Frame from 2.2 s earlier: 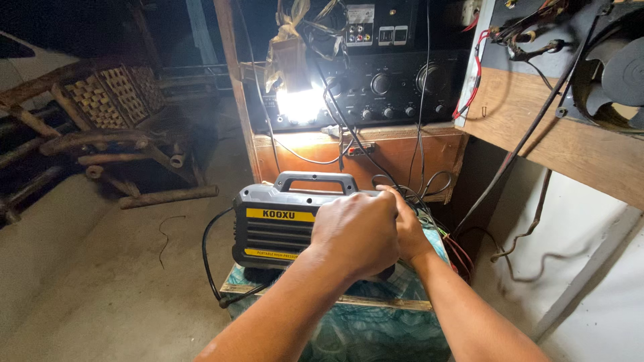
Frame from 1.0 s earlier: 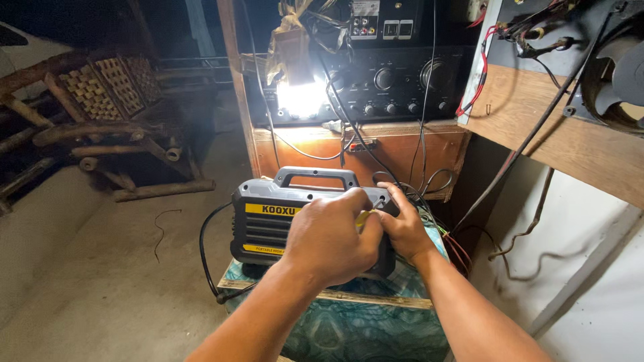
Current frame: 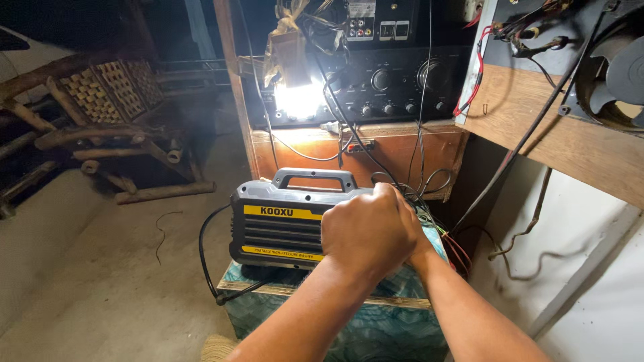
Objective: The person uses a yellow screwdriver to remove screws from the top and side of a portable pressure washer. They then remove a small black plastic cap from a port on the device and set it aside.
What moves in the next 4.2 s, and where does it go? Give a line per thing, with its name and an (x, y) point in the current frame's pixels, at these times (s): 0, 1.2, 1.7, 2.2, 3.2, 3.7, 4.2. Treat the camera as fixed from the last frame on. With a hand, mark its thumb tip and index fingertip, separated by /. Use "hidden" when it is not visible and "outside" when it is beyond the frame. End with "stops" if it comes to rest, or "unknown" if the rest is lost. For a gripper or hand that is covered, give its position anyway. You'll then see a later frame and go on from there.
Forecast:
left hand: (398, 201)/(383, 208) (396, 199)/(378, 200) (386, 216)/(388, 200) (406, 194)/(382, 191) (407, 197)/(380, 208) (417, 193)/(387, 218) (396, 227)/(384, 216)

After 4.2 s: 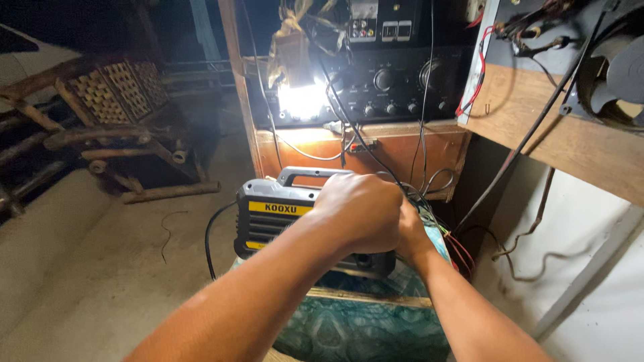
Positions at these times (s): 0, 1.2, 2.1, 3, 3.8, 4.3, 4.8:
yellow-handled screwdriver: hidden hidden (301, 162) (291, 176) (290, 173) (289, 177) (295, 176)
left hand: (394, 224)/(383, 212) (402, 203)/(377, 189) (304, 168)/(295, 160) (294, 185)/(285, 181) (294, 184)/(284, 179) (294, 189)/(283, 181) (299, 188)/(287, 179)
right hand: (382, 203)/(378, 185) (376, 207)/(376, 185) (367, 213)/(373, 185) (367, 206)/(370, 180) (350, 205)/(363, 165) (361, 213)/(370, 178) (367, 206)/(374, 178)

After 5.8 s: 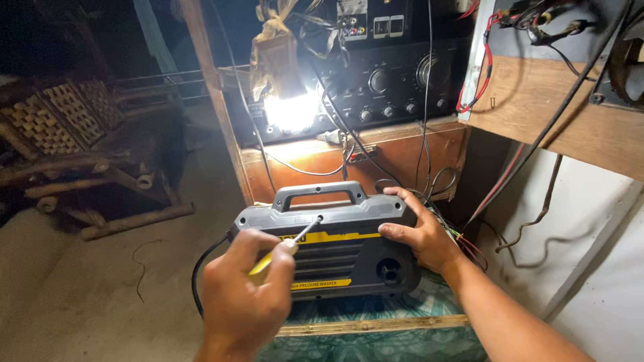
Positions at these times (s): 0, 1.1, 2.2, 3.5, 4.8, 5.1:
yellow-handled screwdriver: (287, 247) (310, 245) (319, 239) (316, 246) hidden (308, 238)
left hand: (284, 244)/(280, 248) (317, 224)/(308, 235) (331, 232)/(313, 231) (325, 250)/(312, 240) (323, 245)/(311, 251) (324, 235)/(293, 235)
right hand: (384, 232)/(384, 194) (382, 233)/(382, 193) (381, 231)/(382, 193) (361, 243)/(363, 189) stops

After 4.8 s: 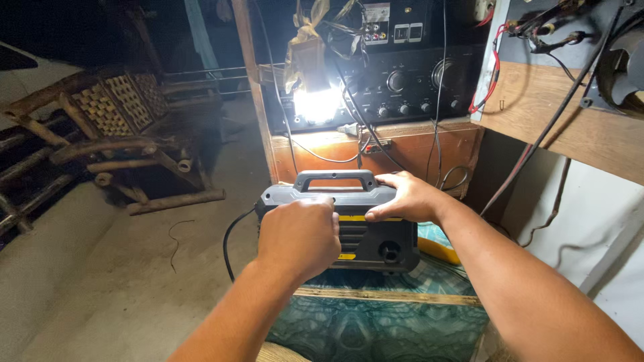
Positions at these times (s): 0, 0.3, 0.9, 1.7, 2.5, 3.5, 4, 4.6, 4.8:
left hand: (335, 214)/(325, 220) (336, 206)/(310, 207) (337, 208)/(310, 215) (330, 195)/(319, 215) (329, 199)/(322, 200) (341, 206)/(322, 204) (325, 228)/(321, 218) (330, 224)/(321, 220) (331, 214)/(315, 215)

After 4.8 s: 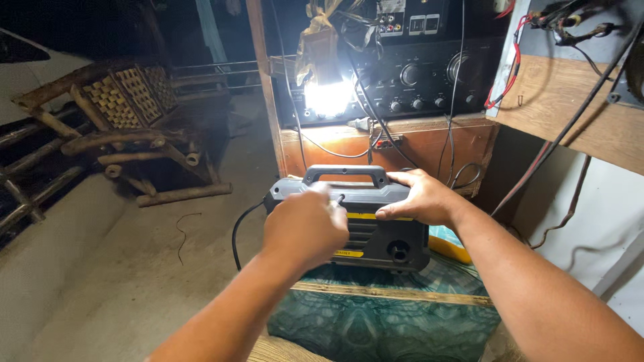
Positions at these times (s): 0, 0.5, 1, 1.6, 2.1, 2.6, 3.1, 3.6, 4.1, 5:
yellow-handled screwdriver: (333, 205) (334, 206) (336, 207) (248, 169) (259, 177) (256, 180) (258, 181) (258, 180) (293, 214) hidden
left hand: (344, 208)/(327, 209) (337, 224)/(338, 217) (344, 212)/(334, 221) (253, 172)/(253, 174) (252, 178)/(261, 175) (250, 183)/(261, 181) (258, 185)/(263, 184) (258, 186)/(263, 183) (292, 218)/(289, 212) (341, 198)/(330, 193)

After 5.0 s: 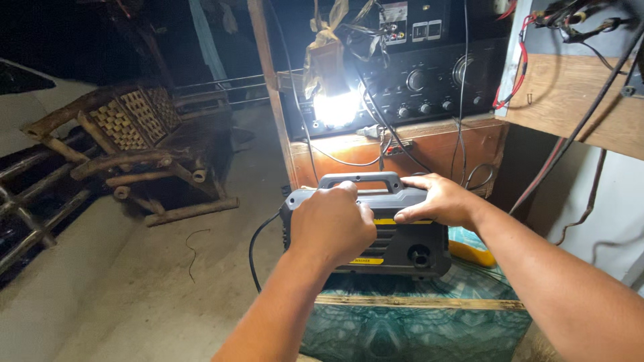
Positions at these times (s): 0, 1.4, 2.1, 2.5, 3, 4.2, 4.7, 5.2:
yellow-handled screwdriver: hidden hidden hidden (288, 173) (273, 188) (244, 206) (247, 223) (288, 213)
left hand: (362, 209)/(349, 204) (376, 216)/(358, 216) (365, 220)/(354, 220) (290, 178)/(288, 174) (261, 189)/(274, 187) (240, 202)/(249, 205) (252, 213)/(254, 219) (291, 214)/(283, 215)
right hand: (400, 222)/(400, 184) (398, 224)/(399, 185) (399, 222)/(399, 186) (398, 226)/(402, 182) (394, 223)/(402, 182) (371, 218)/(366, 163) (372, 218)/(368, 164) (363, 224)/(363, 167)

